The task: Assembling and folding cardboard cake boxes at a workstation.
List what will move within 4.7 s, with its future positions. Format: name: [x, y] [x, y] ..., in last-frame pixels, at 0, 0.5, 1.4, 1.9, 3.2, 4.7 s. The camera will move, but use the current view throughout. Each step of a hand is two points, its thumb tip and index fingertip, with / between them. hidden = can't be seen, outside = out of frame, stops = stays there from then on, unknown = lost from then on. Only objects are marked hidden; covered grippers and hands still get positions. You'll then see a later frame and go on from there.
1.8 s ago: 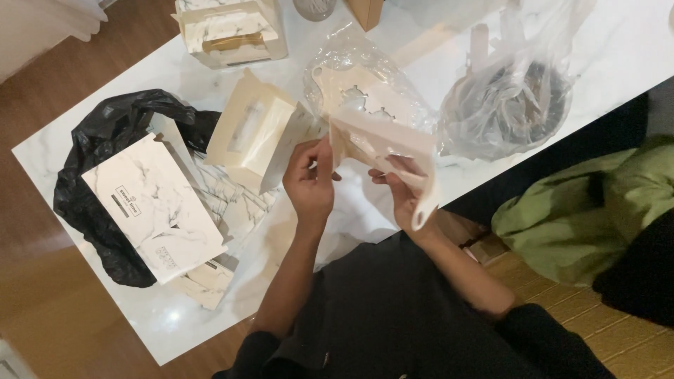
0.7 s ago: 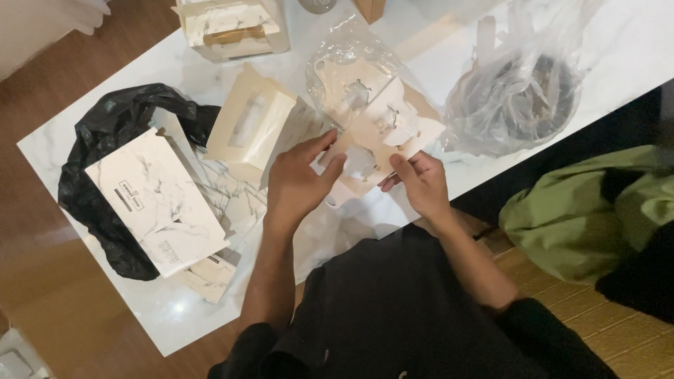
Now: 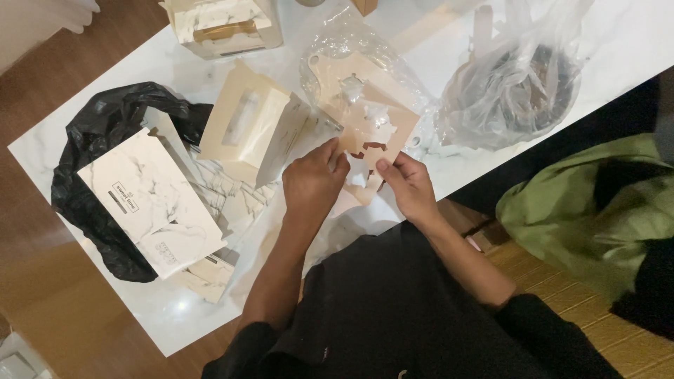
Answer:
two-hole cardboard cupcake insert: [372, 145] [374, 143] [372, 145] [376, 145] [368, 124] [375, 122]
left hand: [340, 156]/[333, 139] [354, 153]/[361, 128] [353, 153]/[357, 134] [365, 155]/[362, 136] [372, 153]/[358, 135] [357, 150]/[352, 142]
right hand: [379, 160]/[372, 167] [383, 156]/[377, 167] [381, 160]/[376, 168] [381, 153]/[374, 158] [384, 151]/[383, 137] [391, 148]/[387, 137]

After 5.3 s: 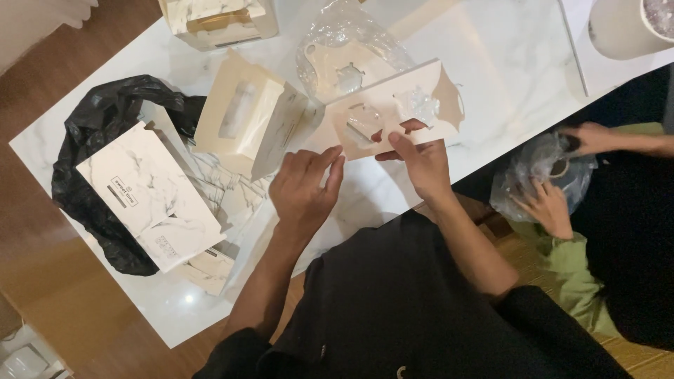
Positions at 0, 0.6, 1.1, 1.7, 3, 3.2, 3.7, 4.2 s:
two-hole cardboard cupcake insert: [388, 114] [390, 120] [346, 105] [337, 106] [351, 100] [347, 104] [369, 125] [368, 130]
left hand: [340, 156]/[336, 146] [367, 182]/[358, 155] [372, 169]/[354, 148] [362, 162]/[359, 145] [355, 157]/[360, 146] [352, 158]/[352, 151] [361, 168]/[356, 163] [377, 137]/[370, 127]
right hand: [392, 134]/[393, 131] [396, 133]/[391, 135] [364, 164]/[368, 144] [378, 145]/[380, 139] [393, 133]/[389, 126] [390, 136]/[387, 129] [392, 128]/[393, 123] [381, 137]/[382, 135]

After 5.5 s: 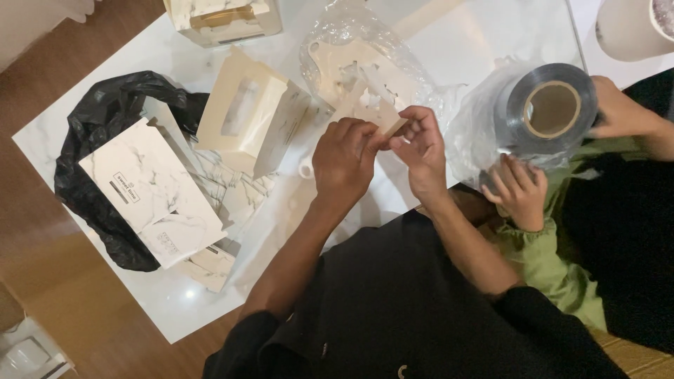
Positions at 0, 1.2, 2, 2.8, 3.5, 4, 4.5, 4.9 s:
two-hole cardboard cupcake insert: [365, 114] [350, 110] [364, 102] [373, 114] [375, 110] [389, 114] [388, 111] [388, 107]
left hand: [388, 133]/[376, 132] [386, 141]/[386, 130] [396, 146]/[392, 135] [389, 167]/[386, 160] [392, 150]/[386, 142] [386, 146]/[381, 134] [382, 132]/[375, 132] [392, 138]/[383, 127]
right hand: [387, 139]/[399, 115] [389, 139]/[390, 136] [406, 138]/[407, 142] [398, 138]/[400, 136] [389, 142]/[391, 141] [387, 141]/[399, 138] [396, 142]/[398, 133] [397, 138]/[398, 129]

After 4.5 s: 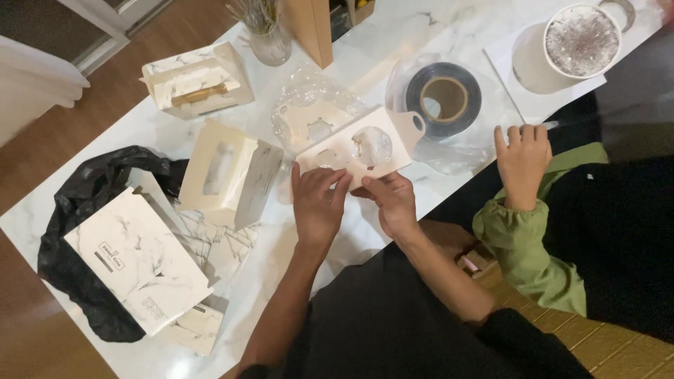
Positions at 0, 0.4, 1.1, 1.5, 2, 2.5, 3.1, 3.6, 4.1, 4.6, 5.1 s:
two-hole cardboard cupcake insert: [352, 154] [351, 150] [368, 151] [392, 146] [402, 141] [381, 147] [344, 163] [319, 172] [271, 201] [263, 223] [276, 230]
marble-print cake box with window: [229, 177] [229, 177] [229, 177] [229, 177] [241, 183] [270, 231] stops
left hand: [348, 173]/[342, 173] [358, 177]/[349, 168] [298, 182]/[296, 163] [192, 186]/[178, 171] [223, 221]/[211, 193] [219, 209]/[210, 195] [292, 219]/[271, 181] [287, 207]/[249, 194] [265, 227]/[201, 213] [264, 271]/[207, 234] [262, 259]/[230, 226]
right hand: [364, 180]/[365, 172] [363, 177]/[363, 169] [382, 170]/[385, 170] [406, 163]/[412, 150] [421, 158]/[435, 141] [403, 161]/[415, 136] [359, 191]/[383, 177] [385, 176]/[395, 143] [320, 212]/[321, 168] [313, 232]/[301, 171] [319, 232]/[305, 184]

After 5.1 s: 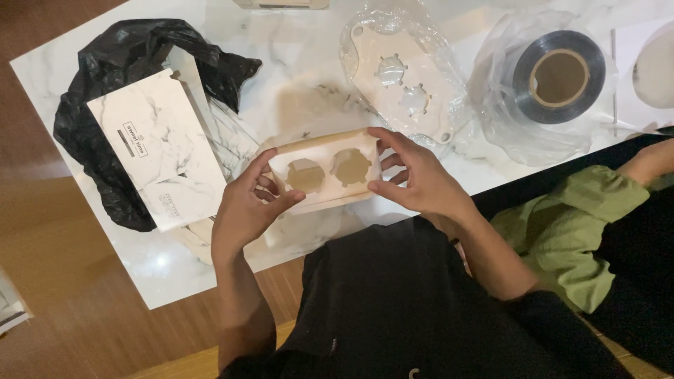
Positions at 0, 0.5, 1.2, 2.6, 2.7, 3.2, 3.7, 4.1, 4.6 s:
two-hole cardboard cupcake insert: [326, 171] [328, 168] [323, 177] [333, 178] [333, 178] [341, 174] [354, 174] [353, 173] [340, 171]
marble-print cake box with window: [325, 179] [325, 179] [325, 179] [334, 180] [334, 180] [335, 176] [341, 177] [337, 176] [347, 185]
left hand: [305, 196]/[276, 153] [300, 177]/[282, 152] [283, 166]/[283, 157] [309, 180]/[317, 174] [312, 180]/[317, 172] [338, 181]/[351, 148] [338, 168]/[343, 164] [338, 165]/[346, 157] [315, 134]/[324, 132]
right hand: [373, 185]/[371, 130] [374, 175]/[367, 137] [369, 183]/[371, 159] [385, 183]/[384, 171] [385, 186]/[383, 171] [387, 192]/[390, 162] [395, 189]/[398, 162] [392, 191]/[395, 162] [399, 176]/[395, 152]

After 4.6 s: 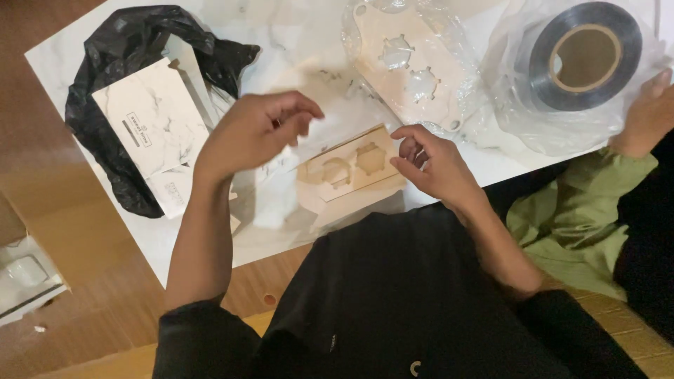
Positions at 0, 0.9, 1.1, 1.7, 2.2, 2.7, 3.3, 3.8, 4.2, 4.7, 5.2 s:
marble-print cake box with window: [350, 172] [345, 164] [345, 164] [345, 164] [345, 164] [345, 164] [335, 161] [341, 155] [343, 149] [344, 149] [346, 156]
left hand: [306, 119]/[317, 117] [248, 101]/[247, 96] [318, 125]/[314, 114] [332, 178]/[309, 127] [270, 190]/[246, 171] [280, 176]/[270, 160] [275, 174]/[264, 149] [296, 168]/[274, 143] [297, 163]/[276, 136] [300, 165]/[277, 134] [302, 167]/[279, 136]
right hand: [399, 164]/[395, 138] [400, 159]/[392, 134] [396, 158]/[397, 129] [464, 34]/[460, 5] outside [459, 17]/[454, 5] [366, 169]/[374, 149] [363, 165]/[367, 146] [369, 144]/[370, 131] [366, 141]/[368, 120] [349, 151]/[365, 123]

